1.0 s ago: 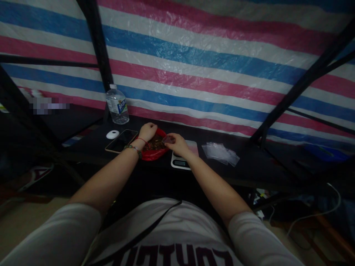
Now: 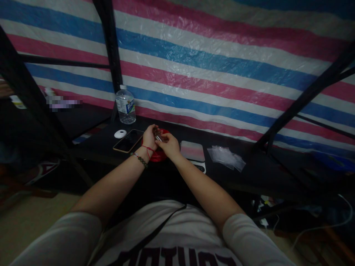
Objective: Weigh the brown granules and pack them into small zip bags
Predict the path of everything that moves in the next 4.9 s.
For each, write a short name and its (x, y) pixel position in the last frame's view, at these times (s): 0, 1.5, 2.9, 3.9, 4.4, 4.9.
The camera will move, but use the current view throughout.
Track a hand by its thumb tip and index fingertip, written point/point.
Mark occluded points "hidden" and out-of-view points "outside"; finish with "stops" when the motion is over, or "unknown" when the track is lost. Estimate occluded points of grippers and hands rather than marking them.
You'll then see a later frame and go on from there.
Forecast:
small clear plastic cup: (160, 138) (170, 136) (202, 147) stops
small clear zip bag: hidden hidden hidden (210, 137) (192, 145) (189, 150)
right hand: (156, 141)/(160, 137) (165, 138)/(167, 131) unknown

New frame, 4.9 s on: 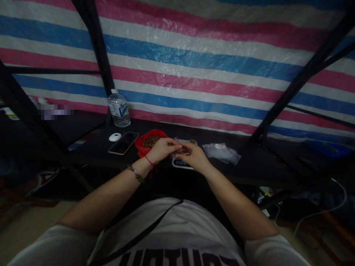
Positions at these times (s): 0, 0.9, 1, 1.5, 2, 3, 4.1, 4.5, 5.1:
small clear plastic cup: (192, 143) (192, 143) (192, 143) (192, 143) (193, 144) (166, 131) (161, 143) (161, 141) (161, 138)
small clear zip bag: (181, 147) (181, 149) (181, 149) (180, 155) (164, 136) (163, 135) (151, 141) (150, 137) (150, 135)
left hand: (183, 147)/(179, 150) (179, 151)/(179, 157) (180, 152)/(179, 158) (183, 166)/(186, 146) (171, 140)/(167, 130) (171, 141)/(167, 132) (154, 148)/(153, 143) (154, 142)/(154, 138) (155, 139)/(155, 134)
right hand: (175, 155)/(175, 146) (185, 151)/(178, 152) (184, 153)/(177, 152) (181, 160)/(179, 156) (191, 145)/(194, 137) (168, 135)/(165, 127) (162, 148)/(158, 146) (160, 147)/(157, 143) (160, 145)/(158, 138)

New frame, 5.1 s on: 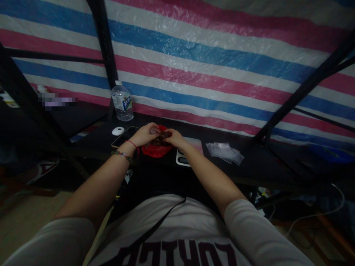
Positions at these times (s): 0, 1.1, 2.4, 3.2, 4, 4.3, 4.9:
small clear plastic cup: (166, 134) (176, 134) (192, 142) (192, 142) (192, 142) (192, 142) (196, 141)
small clear zip bag: (155, 131) (157, 131) (186, 155) (188, 146) (185, 155) (174, 147) (177, 145)
left hand: (159, 135)/(159, 130) (163, 136)/(161, 128) (187, 160)/(189, 151) (181, 152)/(183, 136) (193, 162)/(191, 153) (181, 136)/(180, 138) (186, 146)/(183, 143)
right hand: (164, 141)/(162, 134) (174, 139)/(175, 133) (186, 156)/(182, 154) (194, 153)/(191, 141) (189, 152)/(186, 154) (192, 141)/(195, 133) (190, 146)/(192, 133)

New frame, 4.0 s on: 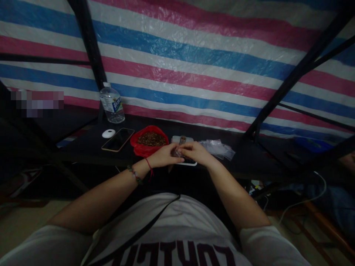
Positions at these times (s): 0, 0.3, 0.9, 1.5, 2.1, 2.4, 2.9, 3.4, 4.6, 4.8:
small clear zip bag: (176, 154) (165, 146) (168, 144) (175, 148) (162, 146) (162, 147) (171, 157) (181, 149) stops
left hand: (184, 159)/(182, 151) (171, 135)/(171, 137) (176, 144)/(174, 142) (181, 153)/(178, 146) (162, 131)/(173, 139) (160, 132)/(175, 139) (172, 142)/(182, 154) (183, 154)/(183, 156) (178, 145)/(177, 145) (176, 143)/(174, 142)
right hand: (180, 150)/(177, 152) (184, 140)/(187, 131) (182, 144)/(184, 132) (182, 147)/(180, 132) (187, 142)/(186, 133) (184, 144)/(185, 134) (180, 151)/(180, 151) (188, 144)/(187, 135) (184, 144)/(185, 145) (186, 143)/(186, 143)

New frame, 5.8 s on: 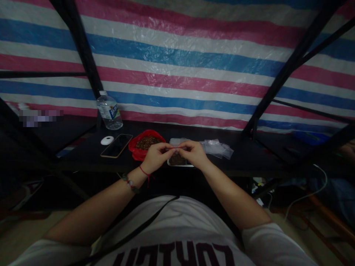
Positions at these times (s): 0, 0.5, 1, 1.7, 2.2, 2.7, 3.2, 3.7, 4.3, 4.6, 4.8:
small clear zip bag: (177, 157) (176, 157) (171, 152) (172, 150) (170, 150) (169, 151) (191, 130) (194, 134) (197, 136) (198, 138) (200, 139)
left hand: (175, 150)/(175, 150) (174, 148)/(172, 149) (170, 144)/(170, 143) (171, 145)/(170, 144) (169, 145)/(170, 144) (171, 148)/(172, 147) (198, 125)/(199, 124) (199, 129)/(197, 130) (198, 141)/(201, 144) (202, 141)/(204, 143) (203, 144)/(207, 147)
right hand: (177, 149)/(176, 149) (178, 148)/(181, 149) (180, 143)/(180, 141) (178, 144)/(178, 143) (174, 147)/(174, 146) (196, 135)/(197, 137) (241, 148)/(238, 151) (239, 154)/(236, 155) (206, 155)/(202, 149) (209, 152)/(206, 151) (211, 150)/(209, 151)

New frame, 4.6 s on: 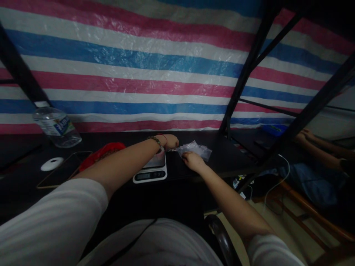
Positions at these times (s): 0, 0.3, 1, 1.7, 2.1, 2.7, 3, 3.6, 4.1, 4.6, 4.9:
small clear plastic cup: (153, 153) (153, 153) (153, 153) (153, 153) (146, 153) (121, 160) (111, 161) (111, 159) (111, 157) stops
left hand: (174, 148)/(178, 149) (170, 153)/(176, 155) (111, 164)/(115, 163) (128, 159)/(126, 154) (127, 155)/(124, 154) (102, 145)/(106, 147) (93, 146)/(98, 148) (85, 143)/(93, 144) (91, 143)/(99, 144) (96, 143)/(103, 144) (95, 143)/(102, 144)
right hand: (184, 159)/(182, 158) (185, 157)/(183, 157) (178, 147)/(178, 145) (152, 155)/(151, 146) (144, 158)/(144, 147) (116, 167)/(118, 158) (108, 167)/(109, 160) (105, 164)/(109, 158) stops

